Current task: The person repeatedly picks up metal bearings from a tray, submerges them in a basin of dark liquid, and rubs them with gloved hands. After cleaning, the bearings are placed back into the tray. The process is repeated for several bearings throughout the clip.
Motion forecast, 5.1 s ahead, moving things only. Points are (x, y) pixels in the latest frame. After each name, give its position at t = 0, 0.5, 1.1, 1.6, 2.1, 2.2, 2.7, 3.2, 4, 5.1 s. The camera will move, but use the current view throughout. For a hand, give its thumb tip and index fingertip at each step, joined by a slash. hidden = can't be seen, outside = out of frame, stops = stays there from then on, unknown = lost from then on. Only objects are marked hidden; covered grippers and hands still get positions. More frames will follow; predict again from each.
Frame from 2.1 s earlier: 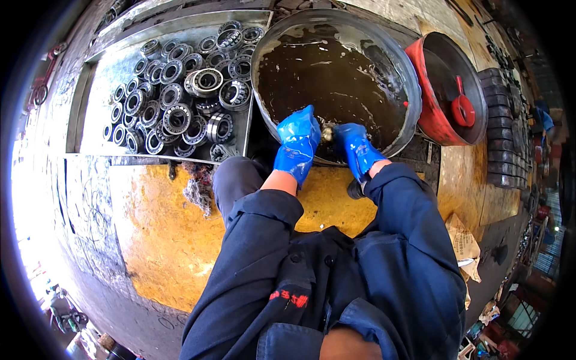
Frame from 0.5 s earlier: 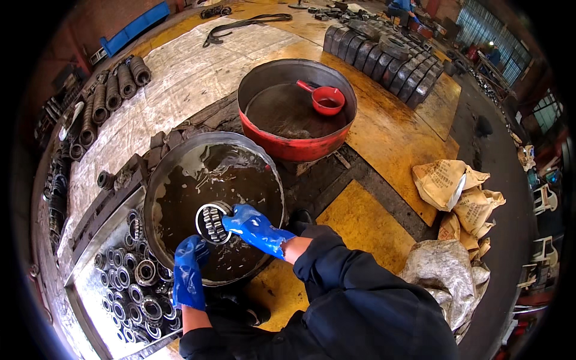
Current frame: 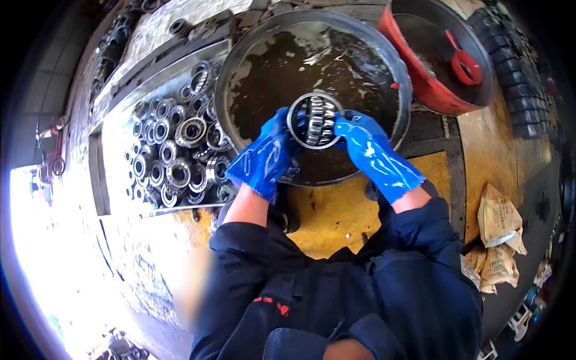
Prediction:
steel roller bearing: (315, 121) (310, 122) (315, 120) (315, 118) (300, 117) (303, 115) (319, 110) (324, 114) (323, 118) (279, 125)
left hand: (303, 121)/(303, 113) (313, 143)/(300, 117) (287, 122)/(276, 110) (296, 118)/(281, 103) (291, 100)/(293, 97) (287, 95)/(294, 93) (283, 102)/(292, 100) (291, 91)/(299, 94) (319, 105)/(313, 99) (263, 110)/(268, 114)
right hand: (336, 118)/(330, 121) (333, 122)/(337, 111) (334, 120)/(339, 117) (336, 120)/(331, 111) (335, 93)/(326, 100) (340, 87)/(330, 99) (357, 89)/(346, 97) (354, 93)/(345, 99) (347, 92)/(341, 101) (334, 98)/(325, 108)

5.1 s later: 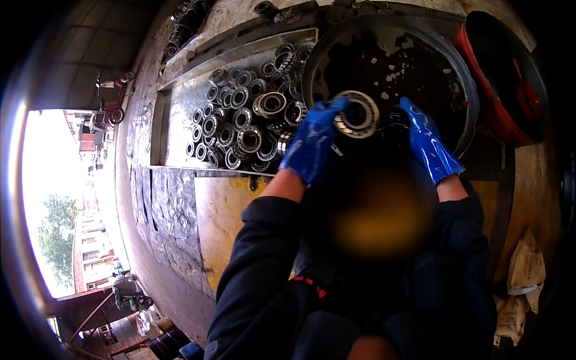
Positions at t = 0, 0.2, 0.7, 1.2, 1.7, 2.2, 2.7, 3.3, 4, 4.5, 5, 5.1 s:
steel roller bearing: (355, 114) (276, 92) (230, 107) stops
left hand: (344, 96)/(347, 101) (263, 88)/(276, 85) (327, 75)/(336, 74) (298, 67)/(314, 64) (291, 72)/(306, 68) (300, 68)/(316, 64) (307, 68)/(324, 65) (310, 63)/(327, 61) (302, 63)/(320, 58) (307, 61)/(325, 58) (306, 65)/(322, 58) (311, 61)/(327, 57)
right hand: (409, 100)/(399, 108) (414, 99)/(404, 105) (410, 106)/(402, 108) (403, 128)/(418, 119) (409, 114)/(415, 104) (413, 130)/(416, 128) (415, 131)/(419, 130) (402, 140)/(412, 145) (399, 150)/(408, 142) (392, 142)/(403, 138) (396, 140)/(401, 135) (400, 145)/(402, 142)

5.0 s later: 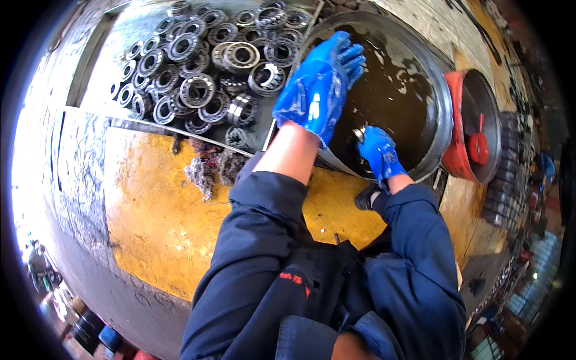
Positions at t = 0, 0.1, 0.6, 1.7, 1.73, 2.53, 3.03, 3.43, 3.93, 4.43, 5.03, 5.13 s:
steel roller bearing: (362, 137) (354, 138) (379, 144) (376, 151) (374, 150) (385, 157) (387, 160) (387, 159) (385, 156) (385, 155) (376, 152) (375, 155)
left hand: (336, 36)/(347, 37) (339, 35)/(349, 38) (338, 26)/(361, 33) unknown
right hand: (360, 140)/(365, 137) (363, 146)/(364, 143) (375, 152)/(373, 148) (379, 158)/(378, 153) (379, 159)/(377, 153) (382, 149)/(379, 154) (383, 158)/(385, 158) (385, 150)/(390, 152) (386, 152)/(389, 152) (384, 152)/(387, 155) (380, 157)/(380, 153) (383, 159)/(381, 157)

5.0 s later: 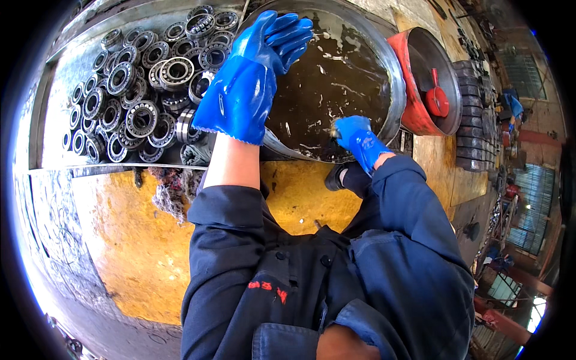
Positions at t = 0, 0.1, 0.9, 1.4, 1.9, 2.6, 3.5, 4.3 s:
steel roller bearing: (335, 131) (334, 134) (343, 129) (344, 126) (342, 126) (345, 134) (339, 134) (351, 141)

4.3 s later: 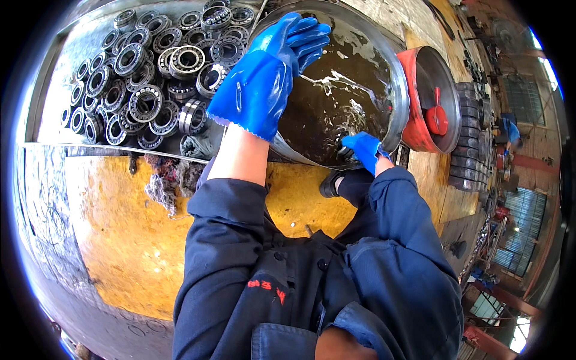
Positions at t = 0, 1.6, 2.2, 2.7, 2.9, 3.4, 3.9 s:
steel roller bearing: (347, 148) (337, 139) (336, 143) (341, 143) (346, 137) (344, 135) (340, 136)

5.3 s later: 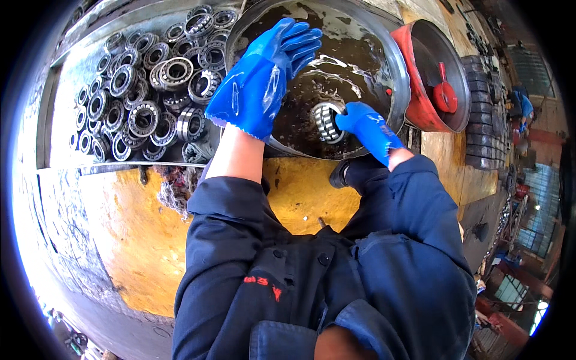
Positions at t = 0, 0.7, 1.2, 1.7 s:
steel roller bearing: (328, 122) (346, 78) (342, 77) (338, 84)
left hand: (286, 20)/(305, 23) (302, 57)/(309, 63) (315, 57)/(320, 68) (321, 53)/(332, 62)
right hand: (339, 120)/(345, 116) (363, 84)/(353, 82) (361, 90)/(356, 80) (352, 93)/(345, 83)

